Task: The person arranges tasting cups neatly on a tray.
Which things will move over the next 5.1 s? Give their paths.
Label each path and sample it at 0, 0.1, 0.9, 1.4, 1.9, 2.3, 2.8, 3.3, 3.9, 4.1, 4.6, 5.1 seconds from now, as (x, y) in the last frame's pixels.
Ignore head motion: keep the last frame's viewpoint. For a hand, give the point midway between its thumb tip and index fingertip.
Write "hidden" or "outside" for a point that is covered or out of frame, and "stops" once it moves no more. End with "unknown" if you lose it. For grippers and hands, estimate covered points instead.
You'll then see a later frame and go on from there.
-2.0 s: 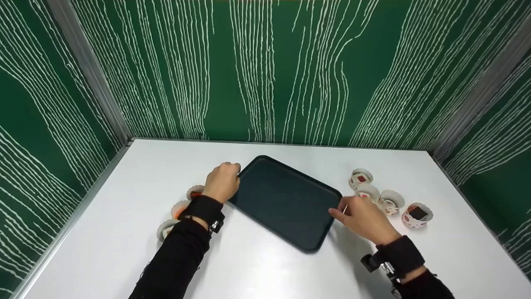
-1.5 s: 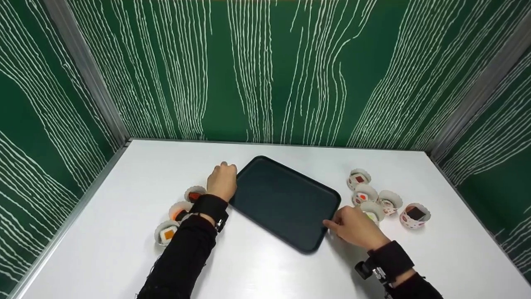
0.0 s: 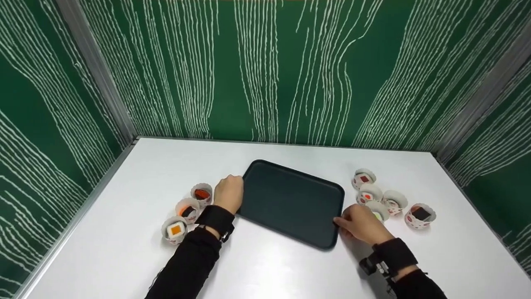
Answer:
dark green rectangular tray: (290, 203) (290, 203) (292, 210) (293, 214) stops
left hand: (250, 183) (250, 185) (248, 213) (248, 222) (247, 222) (247, 222) (246, 223) (247, 222) (239, 210) (232, 201) (217, 184) (217, 185)

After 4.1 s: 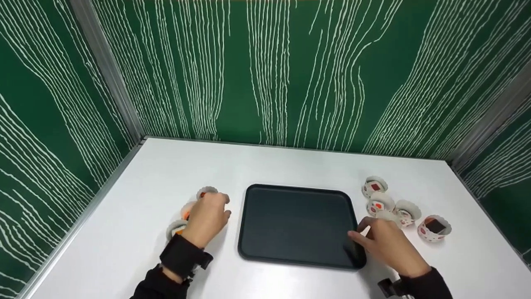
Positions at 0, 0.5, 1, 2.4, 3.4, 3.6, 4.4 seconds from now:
left hand: (239, 206) (224, 188) (223, 189) (222, 196) (224, 193) (224, 192) (230, 188)
right hand: (362, 234) (352, 237) (351, 241) (351, 242) (355, 241) stops

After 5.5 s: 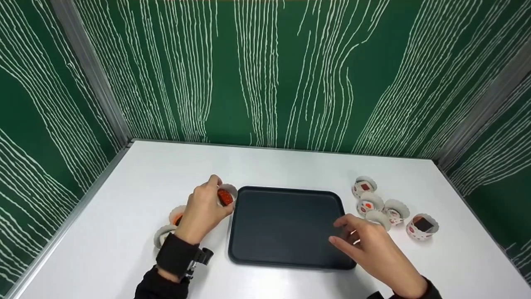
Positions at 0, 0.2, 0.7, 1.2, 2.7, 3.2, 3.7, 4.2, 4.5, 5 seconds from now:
paper cup with red roe sushi: (226, 197) (231, 198) (245, 205) (259, 216) (294, 251) (295, 251) (299, 249) (301, 247) (303, 246) (306, 246)
left hand: (237, 194) (243, 196) (259, 204) (272, 214) (308, 252) (309, 251) (309, 249) (303, 242) stops
right hand: (341, 232) (341, 230) (339, 226) (333, 228) (317, 243) (312, 248) stops

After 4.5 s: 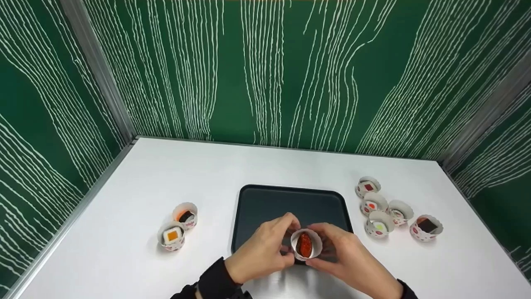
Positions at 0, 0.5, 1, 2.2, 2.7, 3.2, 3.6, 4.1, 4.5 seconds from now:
paper cup with red roe sushi: (306, 245) (309, 245) (313, 245) (310, 241) (295, 224) (275, 205) (261, 195) (254, 192) (250, 190)
left hand: (308, 242) (308, 243) (310, 246) (289, 223) (263, 201) (253, 195) (249, 192) stops
right hand: (313, 244) (314, 243) (315, 243) (315, 241) (301, 223) (283, 203) (268, 193) (260, 188) (257, 186)

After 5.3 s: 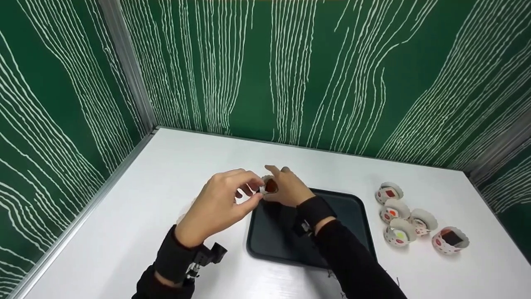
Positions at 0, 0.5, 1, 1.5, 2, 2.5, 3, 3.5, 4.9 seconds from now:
paper cup with orange and black sushi: (204, 208) (204, 208) (204, 208) (204, 208) (204, 208) (204, 208) (204, 208) (206, 207) (219, 201)
left hand: (273, 190) (275, 192) (278, 193) (282, 197) (273, 197) (244, 195) (225, 200) (220, 205) (236, 201)
right hand: (275, 180) (285, 178) (307, 178) (336, 192) (349, 211) (365, 219) (374, 221) (377, 225) (374, 229)

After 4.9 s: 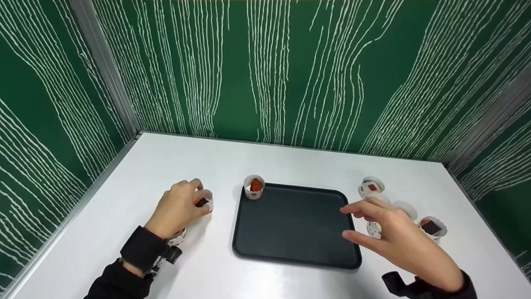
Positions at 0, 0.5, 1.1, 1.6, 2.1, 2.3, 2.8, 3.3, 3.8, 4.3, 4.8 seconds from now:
paper cup with orange and black sushi: (201, 202) (240, 202) (278, 209) (297, 221) (307, 228) (308, 228) (310, 225) (312, 222) (320, 225) (323, 227) (325, 230)
left hand: (219, 201) (255, 198) (293, 207) (312, 219) (323, 226) (324, 226) (322, 224) (318, 219) (320, 224) (322, 233) (325, 233)
right hand: (352, 221) (351, 222) (345, 224) (336, 227) (332, 231) (330, 231) (330, 227) (327, 224) (325, 227) stops

